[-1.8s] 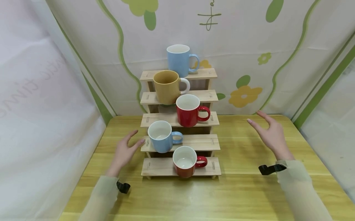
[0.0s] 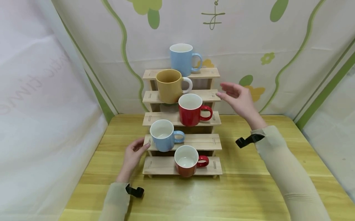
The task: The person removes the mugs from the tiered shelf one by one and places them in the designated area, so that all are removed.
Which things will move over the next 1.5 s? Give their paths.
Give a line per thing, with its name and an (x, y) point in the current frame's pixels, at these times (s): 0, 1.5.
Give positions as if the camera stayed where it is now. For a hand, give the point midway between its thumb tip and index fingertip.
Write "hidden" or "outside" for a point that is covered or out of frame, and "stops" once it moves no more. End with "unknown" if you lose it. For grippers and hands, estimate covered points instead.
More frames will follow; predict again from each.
right hand: (220, 87) (194, 55)

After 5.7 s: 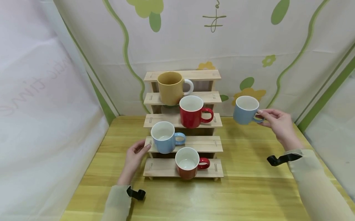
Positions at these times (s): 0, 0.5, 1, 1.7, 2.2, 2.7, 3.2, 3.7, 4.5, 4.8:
light blue mug: (246, 110) (237, 120) (232, 123) stops
right hand: (261, 112) (249, 121) (244, 124) (240, 124) (241, 123) (241, 124) (242, 123) (249, 107) (221, 87) (202, 86)

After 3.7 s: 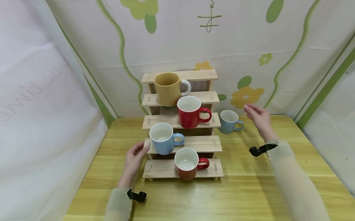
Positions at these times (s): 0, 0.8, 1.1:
right hand: (247, 106) (218, 87) (199, 86)

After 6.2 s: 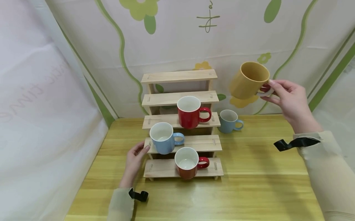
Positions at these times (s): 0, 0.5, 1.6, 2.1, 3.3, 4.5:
yellow mug with white handle: (250, 80) (263, 92) (257, 108) (251, 116) (251, 118) (252, 119)
right hand: (269, 83) (282, 96) (274, 111) (266, 118) (265, 121) (271, 99)

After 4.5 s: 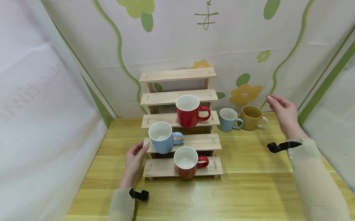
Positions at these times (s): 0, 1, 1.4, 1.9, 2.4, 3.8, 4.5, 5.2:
red mug with white interior: (188, 111) (188, 111) (188, 111) (188, 111) (188, 111) (190, 111) (193, 108) (210, 107)
right hand: (271, 97) (232, 99) (222, 105) (209, 112) (204, 109) (205, 110) (208, 109) (227, 108)

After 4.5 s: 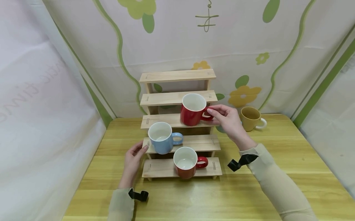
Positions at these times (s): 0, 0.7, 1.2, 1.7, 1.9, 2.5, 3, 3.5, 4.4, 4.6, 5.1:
red mug with white interior: (193, 109) (209, 108) (222, 109) (235, 110) (240, 111) (260, 109) (278, 106) (283, 106) (273, 117) stops
right hand: (208, 110) (226, 109) (240, 111) (255, 113) (260, 114) (280, 114) (298, 112) (301, 110) (286, 120) stops

